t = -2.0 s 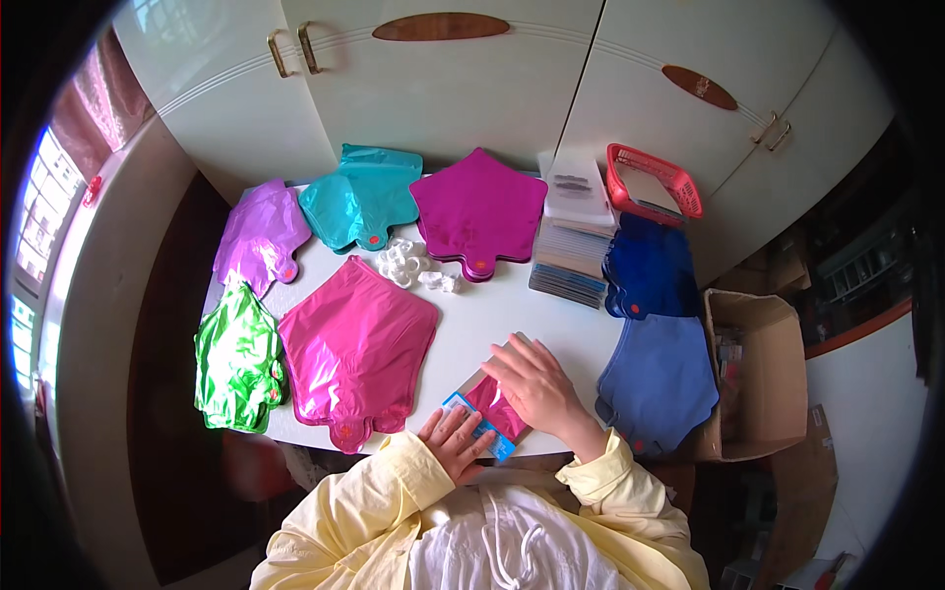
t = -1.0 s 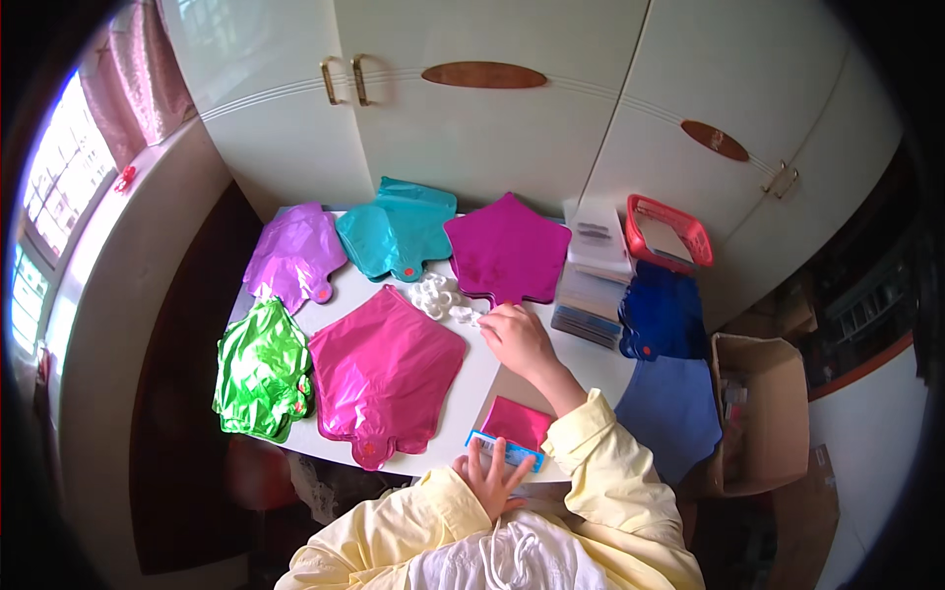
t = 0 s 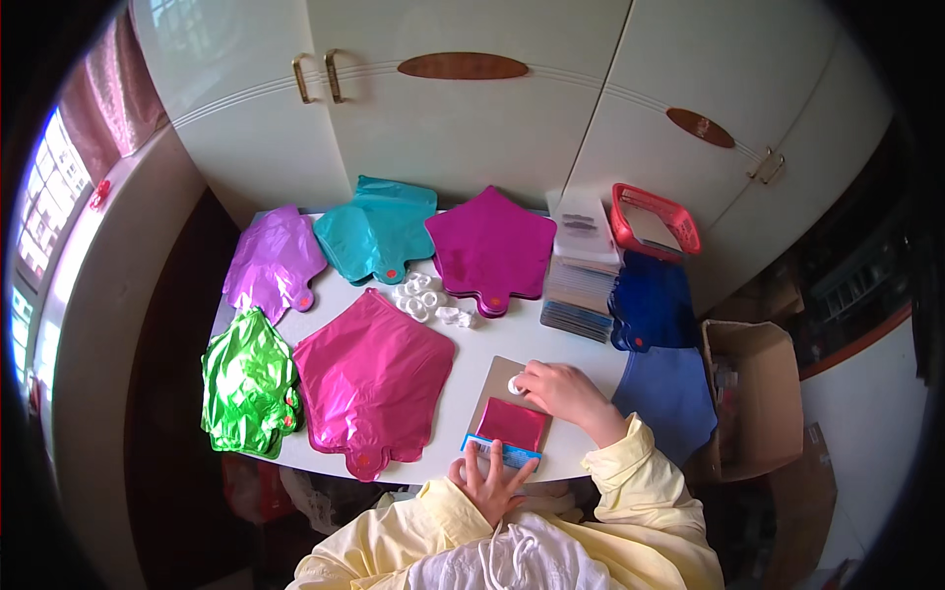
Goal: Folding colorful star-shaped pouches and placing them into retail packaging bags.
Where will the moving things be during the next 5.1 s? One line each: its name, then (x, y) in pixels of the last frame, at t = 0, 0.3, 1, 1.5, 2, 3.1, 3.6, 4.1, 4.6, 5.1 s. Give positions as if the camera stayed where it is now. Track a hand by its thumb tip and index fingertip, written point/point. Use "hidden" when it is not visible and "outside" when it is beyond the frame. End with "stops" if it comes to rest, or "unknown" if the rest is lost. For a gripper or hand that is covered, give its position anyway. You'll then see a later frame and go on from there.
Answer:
folded pink foil balloon: (512, 423) (510, 429) (510, 428) (509, 427) (507, 426) (510, 424) (512, 423) (508, 423) (492, 412) (498, 429)
brown backing card with blue edge: (511, 407) (509, 410) (510, 409) (510, 409) (510, 409) (509, 404) (514, 408) (510, 406) (496, 394) (504, 411)
clear plastic packaging bag: hidden hidden hidden hidden hidden hidden (581, 238) (591, 311) (584, 375) (577, 374)
left hand: (521, 499)/(536, 461) (518, 501)/(535, 461) (517, 499)/(533, 461) (517, 495)/(529, 460) (502, 464)/(513, 447) (503, 464)/(513, 448) (508, 458)/(509, 452) (508, 458)/(509, 452) (485, 451)/(489, 441) (488, 464)/(490, 461)
right hand: (529, 395)/(528, 387) (517, 403)/(522, 369) (514, 414)/(512, 407) (509, 411)/(512, 402) (507, 409)/(514, 399) (465, 314)/(469, 319) (572, 273)/(575, 254) (562, 347)/(561, 352) (567, 394)/(573, 383) (572, 395)/(571, 384)

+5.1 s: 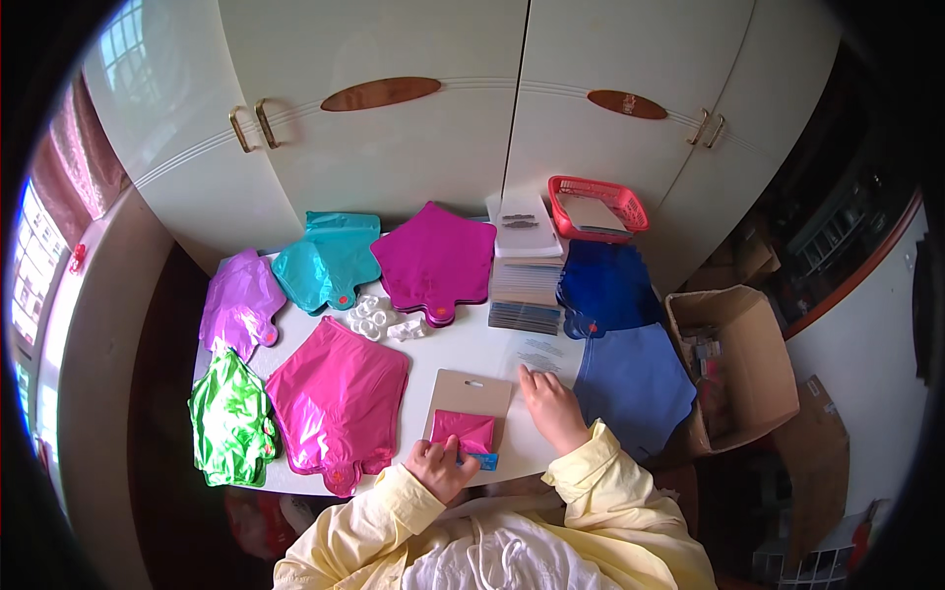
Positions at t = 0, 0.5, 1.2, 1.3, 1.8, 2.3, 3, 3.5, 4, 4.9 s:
folded pink foil balloon: (462, 432) (477, 442) (476, 434) (476, 433) (477, 415) (481, 414) (482, 401) (488, 395) (485, 403) (473, 400)
brown backing card with blue edge: (465, 414) (478, 426) (479, 417) (479, 417) (487, 400) (489, 398) (486, 388) (488, 377) (488, 381) (476, 377)
clear plastic packaging bag: (534, 369) (508, 370) (499, 380) (499, 379) (510, 353) (507, 363) (487, 372) (489, 363) (488, 366) (475, 369)
left hand: (458, 468)/(459, 464) (465, 474)/(471, 472) (467, 463)/(473, 462) (469, 464)/(475, 461) (477, 447)/(484, 443) (477, 445)/(484, 440) (468, 440)/(479, 432) (469, 441)/(479, 428) (440, 430)/(447, 433) (439, 429)/(436, 433)
right hand: (533, 390)/(530, 379) (508, 393)/(505, 387) (494, 412)/(490, 407) (493, 410)/(493, 410) (494, 410)/(492, 405) (499, 408)/(496, 402) (513, 434)/(488, 419) (511, 424)/(502, 428) (516, 433)/(498, 427) (501, 428)/(496, 423)

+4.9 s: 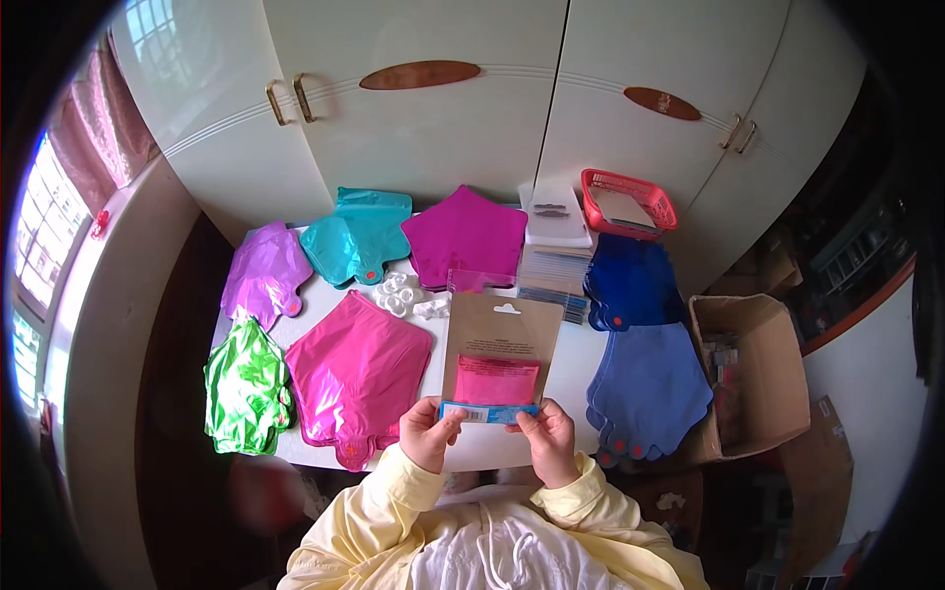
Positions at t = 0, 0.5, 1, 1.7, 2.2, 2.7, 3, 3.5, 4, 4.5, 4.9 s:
folded pink foil balloon: (495, 382) (489, 380) (491, 378) (467, 426) (459, 437) (462, 432) (469, 433) (457, 439) (456, 444) (449, 461) (451, 459)
brown backing card with blue edge: (499, 358) (492, 358) (496, 354) (484, 410) (478, 425) (479, 415) (484, 416) (478, 425) (476, 433) (472, 457) (472, 451)
clear plastic packaging bag: (499, 351) (492, 353) (496, 351) (487, 411) (481, 425) (480, 415) (484, 416) (478, 425) (476, 433) (472, 457) (472, 451)
left hand: (458, 408)/(455, 412) (462, 412)/(462, 415) (459, 411)/(461, 416) (438, 446)/(439, 441) (434, 452)/(442, 439) (432, 454)/(437, 443) (438, 458)/(440, 447) (428, 453)/(431, 445) (424, 454)/(428, 449) (413, 466)/(420, 457) (418, 463)/(425, 455)
right hand: (520, 412)/(516, 407) (516, 414)/(513, 411) (512, 414)/(514, 413) (552, 392)/(541, 381) (539, 417)/(537, 416) (535, 398)/(550, 387) (546, 394)/(556, 393) (547, 416)/(529, 420) (543, 433)/(528, 435) (540, 465)/(527, 461) (553, 448)/(506, 444)

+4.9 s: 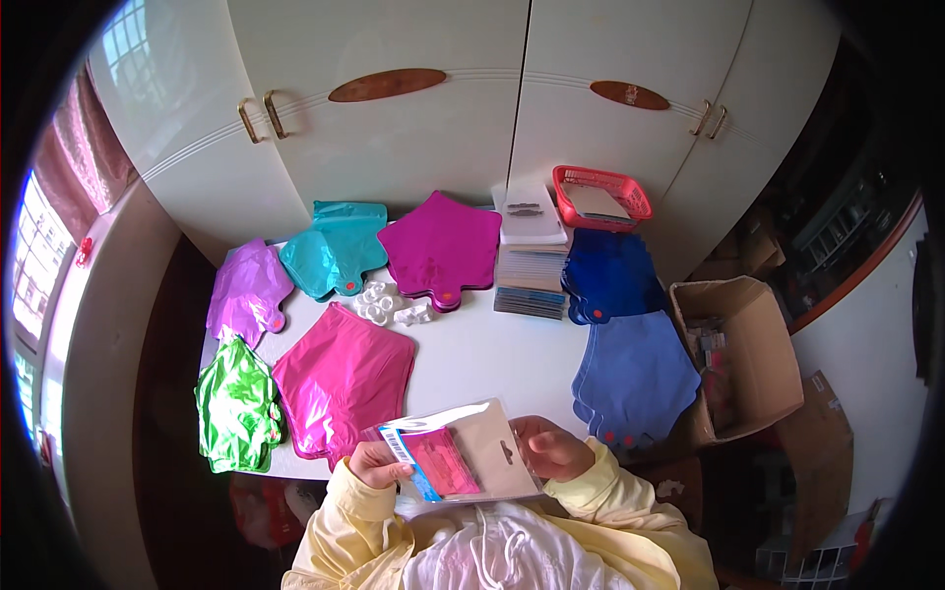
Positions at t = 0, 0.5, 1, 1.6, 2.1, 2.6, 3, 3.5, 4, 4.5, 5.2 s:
folded pink foil balloon: (440, 462) (438, 458) (437, 455) (457, 418) (473, 400) (480, 401) (480, 390) stops
brown backing card with blue edge: (461, 453) (459, 446) (456, 443) (466, 401) (476, 388) (478, 387) (476, 376) stops
clear plastic packaging bag: (461, 453) (459, 446) (456, 443) (464, 404) (475, 391) (478, 390) (476, 379) stops
left hand: (409, 469)/(415, 460) (404, 470)/(411, 463) (403, 466)/(408, 459) (431, 443)/(431, 448) (448, 435)/(457, 420) (466, 445)/(472, 428) (473, 432)/(477, 421) (474, 429)/(477, 421) (475, 427)/(478, 420) (480, 428)/(480, 419) (471, 429)/(474, 422)
right hand: (539, 443)/(492, 442) (518, 416)/(477, 420) (516, 415)/(486, 418) (504, 381)/(507, 374) (491, 368)/(493, 355) (489, 367)/(495, 367) (529, 278)/(526, 277) (533, 278)/(529, 278) (535, 276)/(540, 272) (741, 299)/(735, 307) (613, 333)/(600, 320)

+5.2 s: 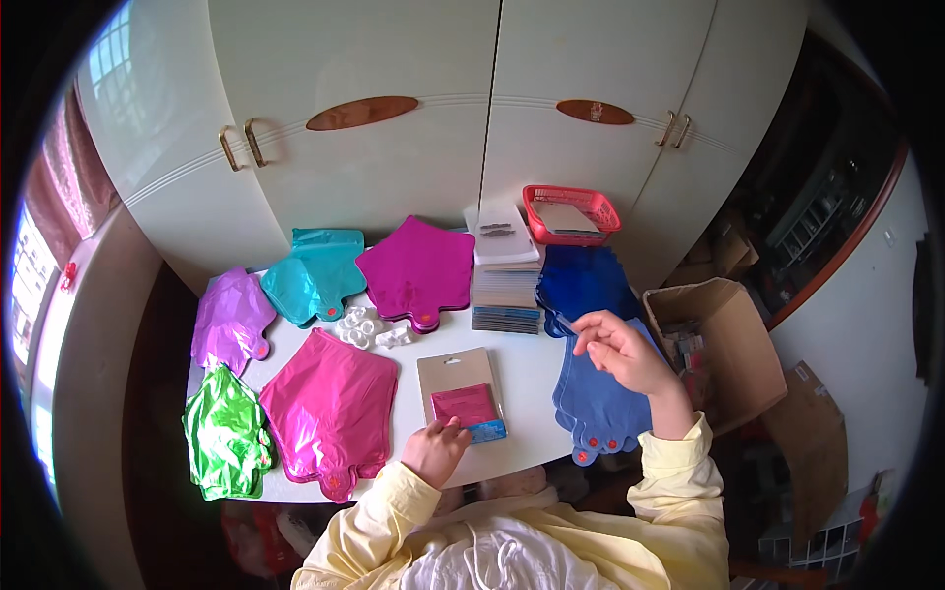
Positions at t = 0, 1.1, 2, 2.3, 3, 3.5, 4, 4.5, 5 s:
thin translucent straw: (567, 323) (497, 429) (497, 405) (497, 405) (490, 389) stops
left hand: (458, 444)/(460, 438) (456, 442)/(458, 433) (461, 444)/(461, 437) (461, 443)/(462, 435) (460, 444)/(461, 434) (475, 458)/(478, 449) (494, 454)/(491, 448) stops
right hand: (588, 342)/(575, 331) (519, 468)/(507, 460) (482, 488)/(497, 460) (501, 477)/(499, 455) (500, 440)/(495, 424) (499, 436)/(492, 420) (503, 434)/(493, 423) (510, 433)/(494, 422) (510, 439)/(492, 423)

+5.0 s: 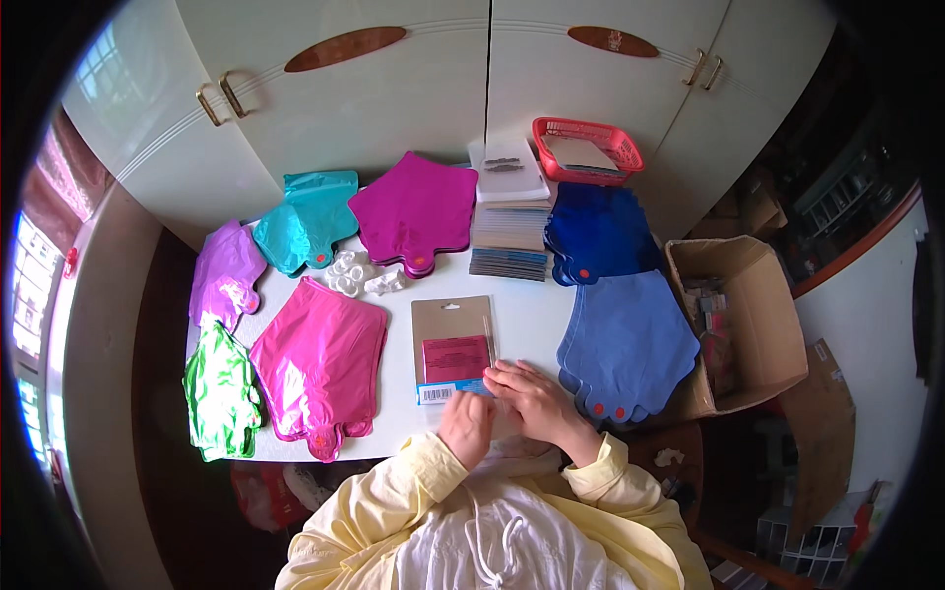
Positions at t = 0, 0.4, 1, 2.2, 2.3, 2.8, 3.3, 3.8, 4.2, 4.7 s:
folded pink foil balloon: (456, 358) (454, 357) (453, 376) (456, 385) (457, 385) (455, 383) (459, 386) (467, 381) (508, 376) (747, 306)
brown backing card with blue edge: (453, 348) (451, 346) (448, 365) (454, 374) (454, 372) (451, 369) (451, 363) (461, 360) (505, 354) (749, 311)
clear plastic packaging bag: (453, 351) (451, 349) (448, 368) (454, 375) (454, 374) (451, 369) (451, 363) (461, 360) (505, 354) (749, 311)
thin translucent straw: (487, 338) (487, 337) (485, 353) (487, 365) (488, 363) (485, 358) (497, 355) (507, 351) (553, 349) hidden
left hand: (492, 412)/(490, 408) (496, 411)/(496, 405) (415, 432)/(399, 430) (430, 424)/(423, 423) (430, 421)/(423, 422) (443, 419)/(415, 407) (442, 416)/(430, 399) (443, 413)/(437, 399) (453, 402)/(460, 416) (413, 393)/(425, 412)
right hand: (507, 398)/(488, 380) (508, 397)/(487, 380) (513, 416)/(491, 392) (496, 416)/(496, 407) (494, 414)/(495, 403) (495, 407)/(496, 385) (497, 408)/(490, 404) (519, 393)/(504, 402) (551, 400)/(540, 403) (751, 338)/(748, 336)

